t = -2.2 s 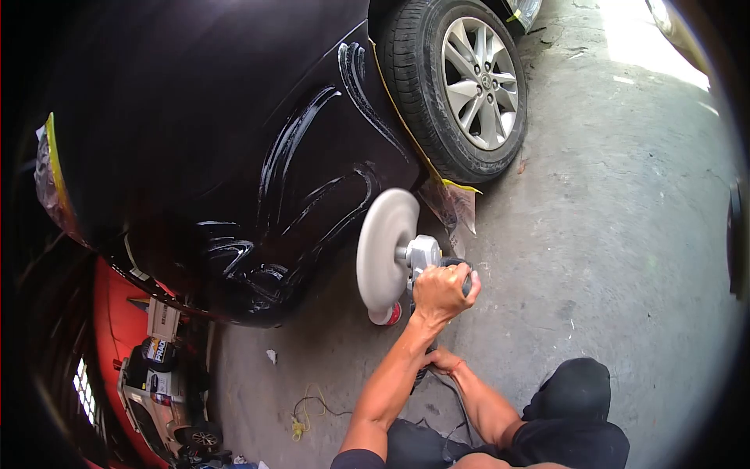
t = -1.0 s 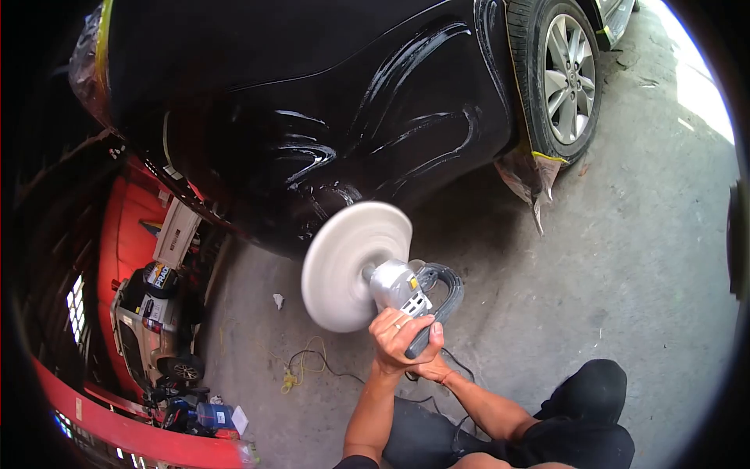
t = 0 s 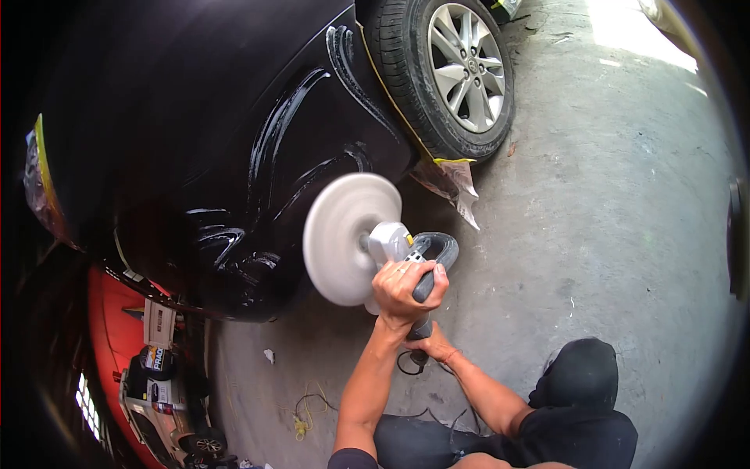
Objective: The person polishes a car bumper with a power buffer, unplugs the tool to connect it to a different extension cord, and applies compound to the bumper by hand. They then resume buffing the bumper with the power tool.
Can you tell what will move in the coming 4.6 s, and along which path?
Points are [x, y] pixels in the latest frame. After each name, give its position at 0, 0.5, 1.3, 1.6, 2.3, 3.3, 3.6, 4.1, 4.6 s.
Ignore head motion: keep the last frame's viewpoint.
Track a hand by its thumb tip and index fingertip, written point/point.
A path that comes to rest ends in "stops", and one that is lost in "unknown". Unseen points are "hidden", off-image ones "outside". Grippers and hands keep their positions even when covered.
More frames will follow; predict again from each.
power buffer with white pad: [390, 246] [423, 179] [411, 207] [361, 264] [317, 323] [333, 317] [281, 367] [312, 328] [287, 357]
left hand: [435, 267]/[432, 269] [487, 186]/[482, 190] [464, 221]/[459, 224] [403, 286]/[399, 285] [348, 349]/[340, 346] [349, 353]/[341, 348] [291, 404]/[286, 398] [315, 375]/[307, 365] [301, 394]/[294, 388]
right hand: [402, 344]/[404, 333] [437, 303]/[439, 296] [422, 319]/[427, 311] [404, 348]/[405, 336] [379, 391]/[379, 375] [371, 383]/[375, 372] [358, 398]/[356, 380] [352, 395]/[356, 379] [358, 402]/[358, 386]

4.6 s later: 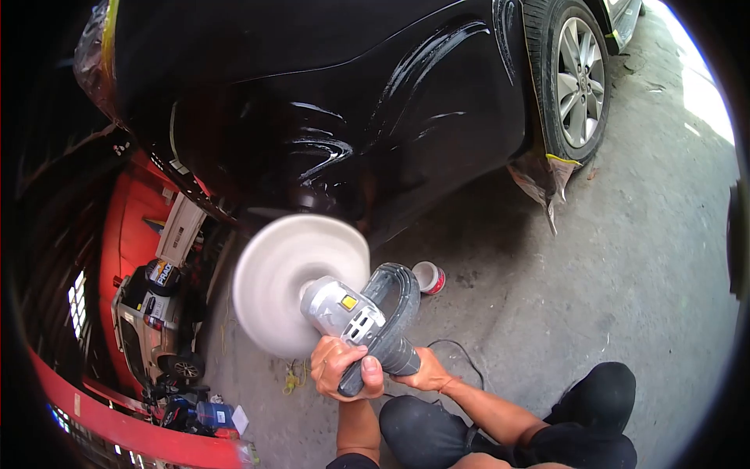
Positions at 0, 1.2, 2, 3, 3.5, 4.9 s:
power buffer with white pad: [342, 311] [497, 196] [360, 300] [533, 213] [503, 222] [541, 154]
left hand: [370, 360]/[360, 351] [538, 233]/[533, 228] [388, 347]/[378, 343] [582, 236]/[576, 231] [562, 252]/[559, 247] [596, 177]/[594, 168]
right hand: [394, 378]/[397, 361] [455, 318]/[460, 316] [400, 377]/[401, 359] [475, 322]/[464, 310] [443, 339]/[439, 336] [501, 295]/[501, 288]

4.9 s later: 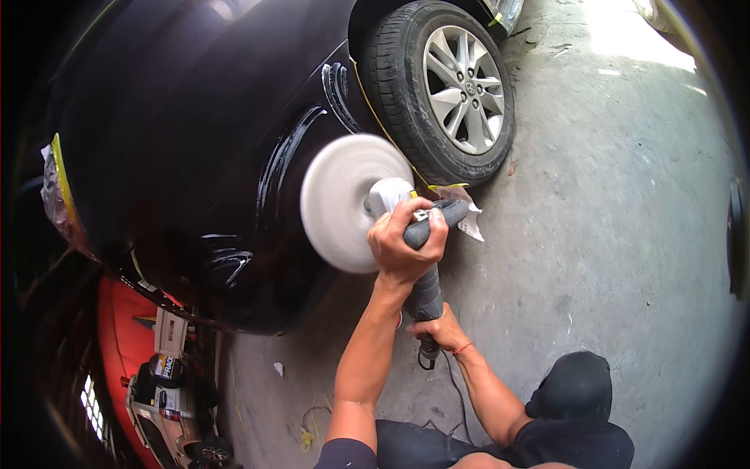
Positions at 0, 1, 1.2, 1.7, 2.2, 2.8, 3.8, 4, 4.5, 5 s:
power buffer with white pad: [393, 205] [304, 319] [283, 352] [328, 275] [352, 253] [263, 382] [367, 235] [352, 263] [285, 372] [265, 331]
left hand: [434, 213]/[428, 207] [323, 343]/[316, 336] [295, 373]/[287, 370] [333, 309]/[322, 298] [373, 282]/[362, 275] [262, 419]/[256, 412] [400, 256]/[393, 251] [377, 294]/[368, 289] [277, 414]/[273, 407] [256, 384]/[247, 373]
right hand: [410, 327]/[412, 320] [387, 380]/[386, 364] [376, 389]/[369, 372] [388, 356]/[391, 341] [383, 355]/[389, 352] [343, 400]/[346, 386] [378, 345]/[379, 331] [375, 361]/[375, 348] [353, 404]/[352, 387] [338, 390]/[339, 373]

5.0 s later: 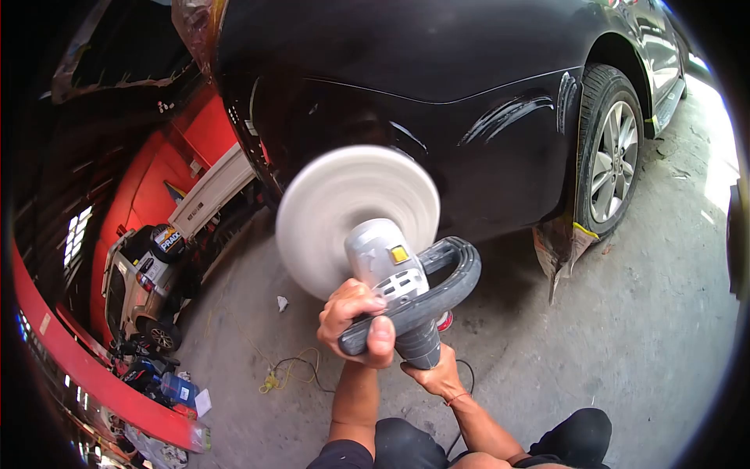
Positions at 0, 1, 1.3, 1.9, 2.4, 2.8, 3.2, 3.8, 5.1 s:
power buffer with white pad: [387, 263] [430, 253] [315, 288] [456, 228] [455, 242] [345, 290] [383, 256] [392, 287] [401, 153]
left hand: [383, 321]/[373, 301] [450, 305]/[440, 287] [297, 344]/[287, 322] [484, 268]/[479, 256] [486, 289]/[482, 279] [337, 344]/[321, 330] [376, 315]/[359, 305] [393, 342]/[380, 333] [385, 154]/[395, 143]
right hand: [405, 365]/[412, 349] [421, 363]/[427, 352] [401, 361]/[401, 342] [413, 357]/[418, 350] [417, 361]/[422, 354] [401, 377]/[406, 359] [406, 368]/[415, 357] [415, 367]/[413, 351] [419, 324]/[426, 307]

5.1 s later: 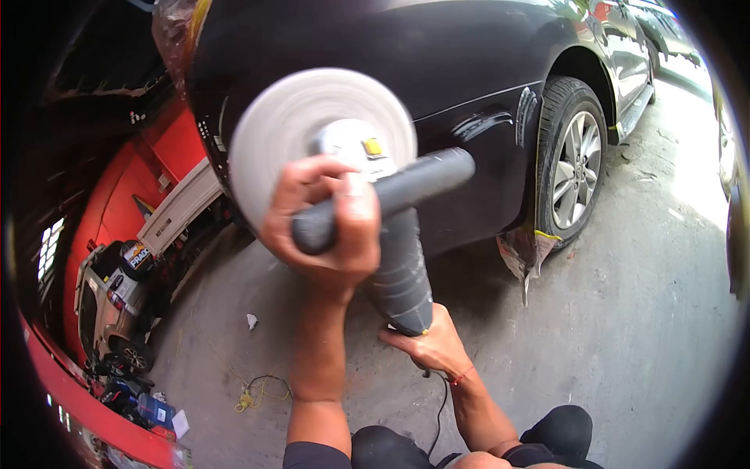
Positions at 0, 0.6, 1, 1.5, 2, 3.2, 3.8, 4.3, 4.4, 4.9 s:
power buffer with white pad: [361, 176] [451, 188] [382, 182] [316, 174] [438, 191] [421, 227] [352, 261] [332, 254] [282, 280] [392, 216]
left hand: [343, 181]/[353, 170] [489, 192]/[489, 186] [392, 199]/[394, 186] [237, 160]/[247, 148] [475, 207]/[472, 197] [448, 258]/[443, 245] [346, 305]/[339, 283] [316, 300]/[306, 279] [244, 328]/[237, 305] [398, 248]/[393, 226]
right hand: [384, 334]/[390, 318] [405, 334]/[414, 342] [383, 339]/[391, 326] [365, 332]/[373, 300] [391, 334]/[398, 340] [392, 361]/[399, 350] [368, 376]/[374, 356] [372, 369]/[377, 347] [363, 375]/[371, 351] [393, 351]/[398, 332]

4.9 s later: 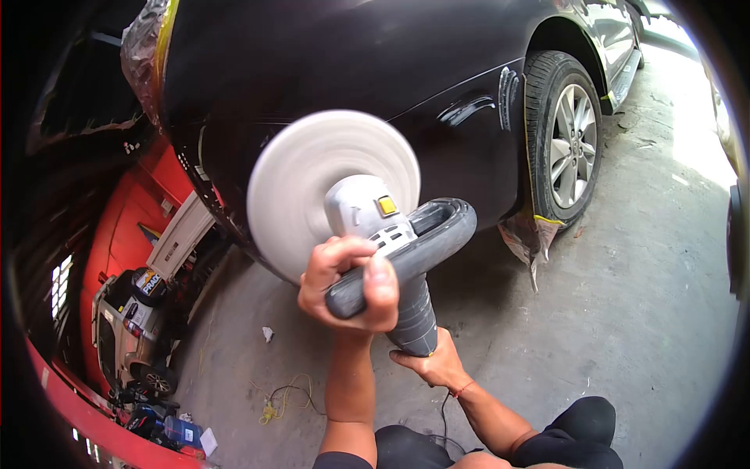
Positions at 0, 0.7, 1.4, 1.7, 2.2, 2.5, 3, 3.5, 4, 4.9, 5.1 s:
power buffer with white pad: [373, 225] [480, 177] [420, 198] [492, 169] [381, 283] [322, 339] [472, 264] [474, 262] [490, 235] [575, 81] [561, 92]
left hand: [369, 264]/[363, 242] [521, 189]/[516, 182] [444, 215]/[436, 201] [532, 174]/[530, 168] [396, 331]/[389, 319] [346, 383]/[334, 374] [507, 295]/[509, 287] [515, 293]/[515, 288] [541, 266]/[537, 264] [615, 77]/[607, 71] [611, 87]/[605, 81]
right hand: [393, 358]/[398, 338] [462, 327]/[467, 323] [444, 341]/[447, 325] [459, 314]/[466, 319] [382, 386]/[386, 374] [364, 413]/[365, 396] [415, 369]/[418, 364] [415, 366]/[418, 354] [444, 351]/[445, 338] [534, 205]/[526, 197] [533, 230]/[526, 216]

